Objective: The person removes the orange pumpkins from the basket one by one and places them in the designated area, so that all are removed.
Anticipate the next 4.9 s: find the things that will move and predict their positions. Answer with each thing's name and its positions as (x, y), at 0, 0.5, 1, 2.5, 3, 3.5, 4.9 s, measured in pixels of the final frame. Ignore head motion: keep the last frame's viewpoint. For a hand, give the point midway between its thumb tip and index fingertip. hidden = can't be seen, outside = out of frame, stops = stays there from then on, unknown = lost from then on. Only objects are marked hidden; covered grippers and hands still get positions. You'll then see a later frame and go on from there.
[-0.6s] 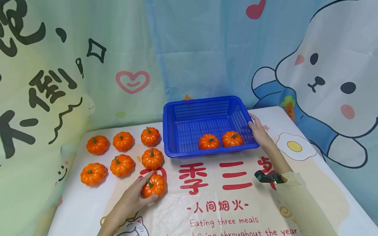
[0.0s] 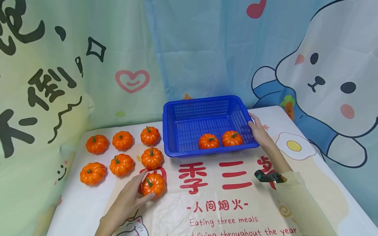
small orange pumpkin: (209, 142) (209, 142) (209, 142) (209, 142) (209, 142) (210, 142) (198, 159)
left hand: (158, 179) (166, 177) (182, 175) (215, 114) (216, 141) (215, 142) (203, 157)

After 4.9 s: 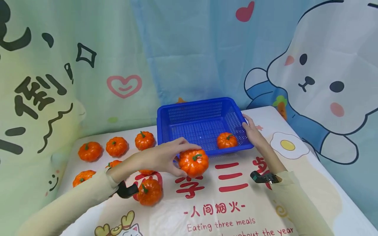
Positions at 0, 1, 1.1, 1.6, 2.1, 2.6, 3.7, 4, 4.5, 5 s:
small orange pumpkin: (194, 163) (115, 203) (111, 202) (116, 201) stops
left hand: (198, 160) (125, 198) (122, 197) (125, 196) (125, 195) (125, 195) (134, 191) (158, 195) (185, 188) (205, 133)

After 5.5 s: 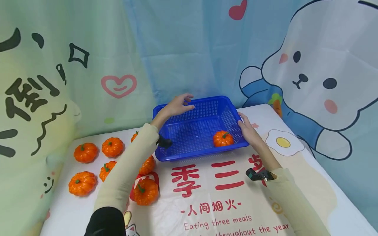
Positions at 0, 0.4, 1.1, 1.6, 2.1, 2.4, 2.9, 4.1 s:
small orange pumpkin: (223, 139) (223, 139) (223, 139) (224, 139) (223, 135) (224, 120) (212, 165) (84, 203)
left hand: (199, 103) (217, 122) (226, 137) (227, 138) (226, 133) (224, 120) (209, 161) (91, 201)

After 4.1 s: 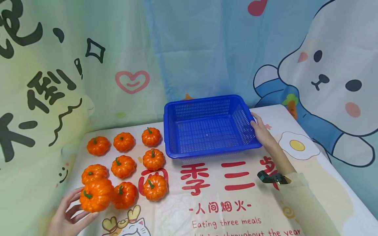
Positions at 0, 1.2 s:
small orange pumpkin: (97, 195) (88, 206)

